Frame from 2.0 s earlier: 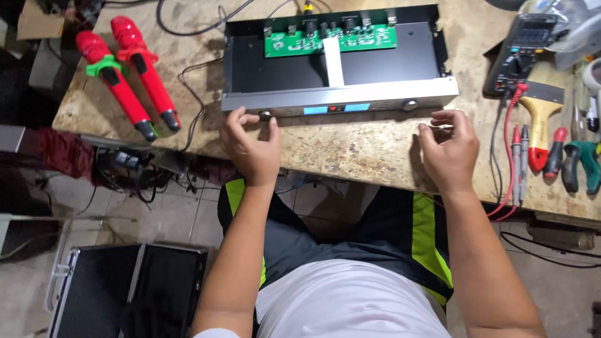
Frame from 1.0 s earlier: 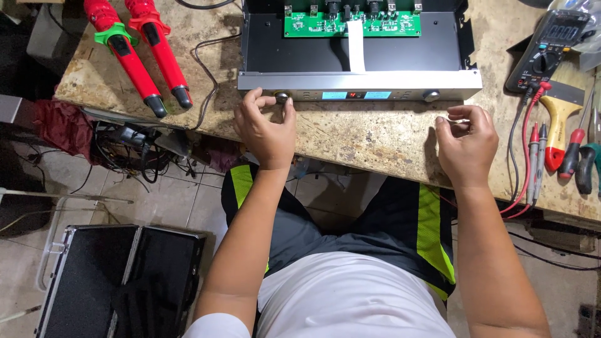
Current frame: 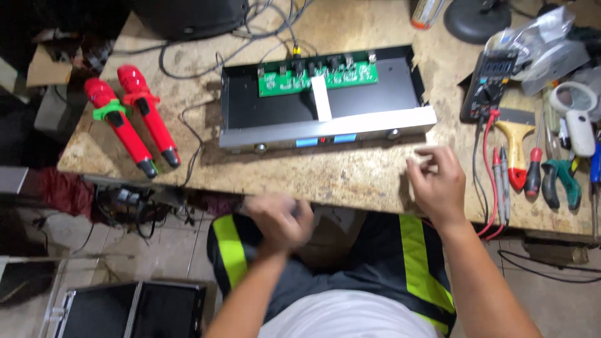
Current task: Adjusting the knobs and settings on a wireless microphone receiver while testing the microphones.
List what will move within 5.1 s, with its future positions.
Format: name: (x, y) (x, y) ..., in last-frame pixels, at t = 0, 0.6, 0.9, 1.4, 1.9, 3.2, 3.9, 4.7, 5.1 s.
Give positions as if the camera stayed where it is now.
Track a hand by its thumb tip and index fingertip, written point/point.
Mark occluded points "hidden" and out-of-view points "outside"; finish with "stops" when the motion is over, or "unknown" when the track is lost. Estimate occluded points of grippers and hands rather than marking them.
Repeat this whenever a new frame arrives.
left hand: (298, 204)/(294, 216) (340, 284)/(319, 281) (340, 284)/(330, 260) (332, 303)/(316, 270) (310, 294)/(299, 273) (302, 291)/(292, 274) (309, 295)/(295, 276) (279, 263)/(274, 255) (141, 73)/(115, 66)
right hand: (408, 158)/(417, 153) (418, 172)/(418, 169) (419, 170)/(420, 166) (421, 176)/(429, 169) (421, 176)/(424, 171) (419, 178)/(422, 173) (422, 184)/(422, 179) (424, 182)/(423, 176) (379, 144)/(388, 129)

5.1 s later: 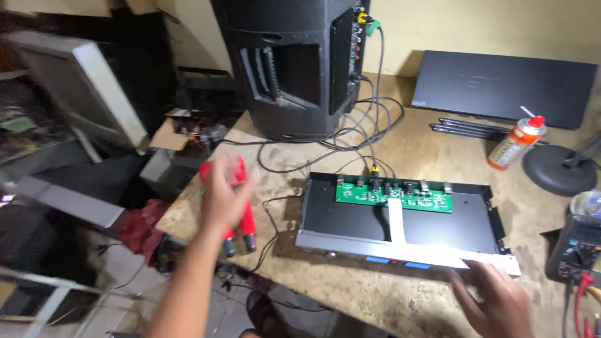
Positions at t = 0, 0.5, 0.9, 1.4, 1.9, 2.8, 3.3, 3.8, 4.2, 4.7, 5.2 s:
red microphone with green ring: (224, 230) (224, 230) (224, 230) (224, 230) (224, 230) (224, 230) (199, 203) (254, 251) (336, 314) outside outside
black loudspeaker: (289, 64) (288, 68) (288, 71) (282, 69) (293, 69) (295, 107) stops
left hand: (254, 174)/(235, 162) (252, 67)/(229, 48) (263, 73)/(238, 61) (263, 79)/(225, 67) (282, 80)/(243, 78) (221, 202)/(209, 203) (222, 207)/(212, 209) (283, 270)/(263, 263) (338, 337)/(331, 319) outside outside
right hand: (451, 278)/(462, 265) (306, 110)/(337, 93) (293, 121)/(333, 102) (304, 118)/(340, 87) (319, 105)/(351, 71) (350, 137)/(356, 101) (372, 279)/(375, 239) (300, 301)/(295, 276) outside/(323, 319) outside outside

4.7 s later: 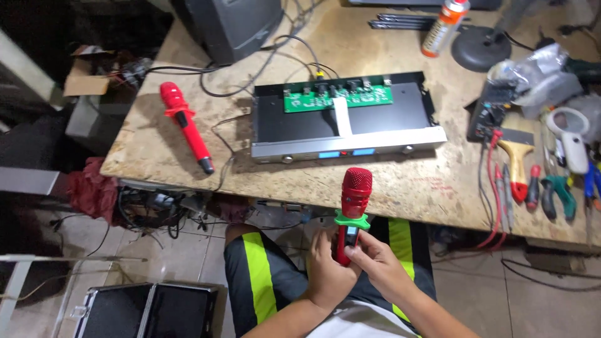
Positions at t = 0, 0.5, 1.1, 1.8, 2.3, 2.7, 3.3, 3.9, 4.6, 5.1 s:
red microphone with green ring: (351, 221) (431, 247) outside outside outside outside outside outside outside (370, 156)
black loudspeaker: (228, 25) (228, 25) (228, 25) (228, 25) (228, 25) (228, 25) (228, 25) (228, 25) (228, 25) outside
left hand: (355, 246)/(342, 231) (372, 260)/(361, 226) (294, 166)/(282, 164) (293, 163)/(283, 163) (292, 164)/(282, 162) (291, 161)/(283, 164) (289, 158)/(284, 171) (292, 161)/(285, 161) (280, 147)/(265, 148) outside
right hand: (346, 248)/(337, 236) (401, 267)/(402, 244) outside outside outside outside outside outside outside (356, 222)/(351, 239)

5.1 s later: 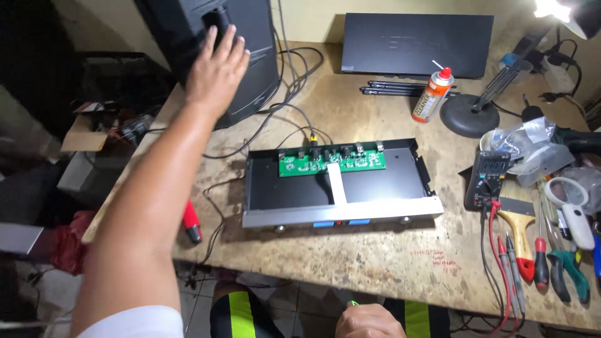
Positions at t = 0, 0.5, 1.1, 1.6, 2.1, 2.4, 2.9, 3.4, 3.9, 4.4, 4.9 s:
red microphone with green ring: (353, 304) (383, 270) (351, 267) (324, 264) (232, 277) (194, 308) (213, 334) outside outside outside outside
black loudspeaker: (214, 54) (209, 42) (220, 55) (231, 66) stops
black power cable: (158, 131) (158, 131) (178, 129) (192, 128) (202, 138) (189, 138) stops
left hand: (240, 69)/(245, 50) (229, 56)/(237, 42) (248, 34)/(249, 35) (211, 127)/(204, 117) (234, 150)/(237, 139) (200, 151)/(198, 142) (140, 190)/(125, 183) (130, 205)/(124, 200) (248, 225)/(237, 211) (244, 226)/(239, 214) (245, 228)/(242, 221)
right hand: outside (375, 265)/(356, 279) (346, 267)/(338, 281) (302, 263)/(299, 276) (214, 305)/(228, 325) outside outside outside outside outside outside

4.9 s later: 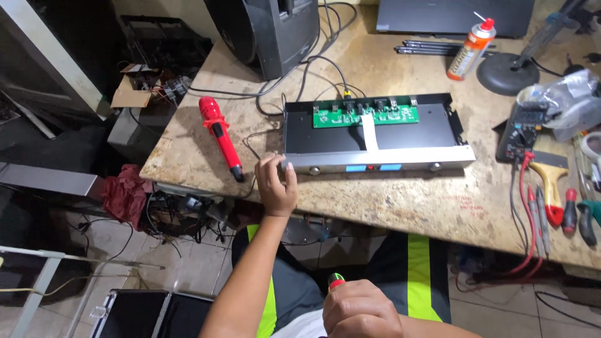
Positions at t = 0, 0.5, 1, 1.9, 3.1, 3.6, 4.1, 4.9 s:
red microphone with green ring: (336, 282) outside outside outside outside outside outside outside
left hand: (287, 165)/(284, 160) (320, 179)/(310, 180) (316, 177)/(312, 175) (318, 176)/(314, 174) (321, 177)/(316, 173) (320, 178)/(315, 180) (320, 176)/(313, 178) (317, 176)/(311, 176)
right hand: (343, 337)/(333, 334) outside outside outside outside outside outside outside

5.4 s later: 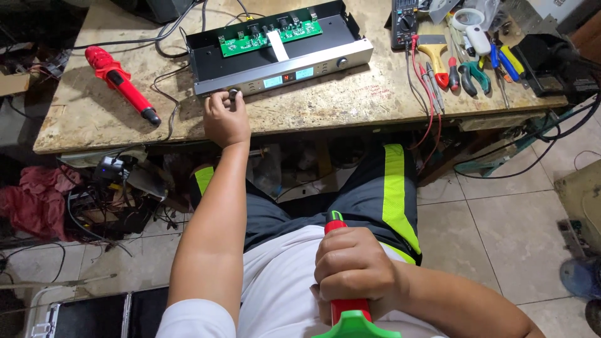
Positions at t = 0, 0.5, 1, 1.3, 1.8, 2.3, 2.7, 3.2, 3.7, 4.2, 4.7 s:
red microphone with green ring: (350, 312) (358, 311) (366, 311) (372, 314) (371, 313) (369, 311) (368, 308) (369, 309) (369, 308) (375, 301) (388, 263)
right hand: (310, 295)/(321, 293) (315, 297)/(328, 294) (321, 298)/(335, 296) (325, 301)/(339, 297) (326, 305)/(338, 297) (323, 293)/(338, 293) (324, 294)/(339, 291) (323, 297)/(340, 292) (323, 292)/(341, 290) (331, 285)/(346, 285) (342, 249)/(357, 247)

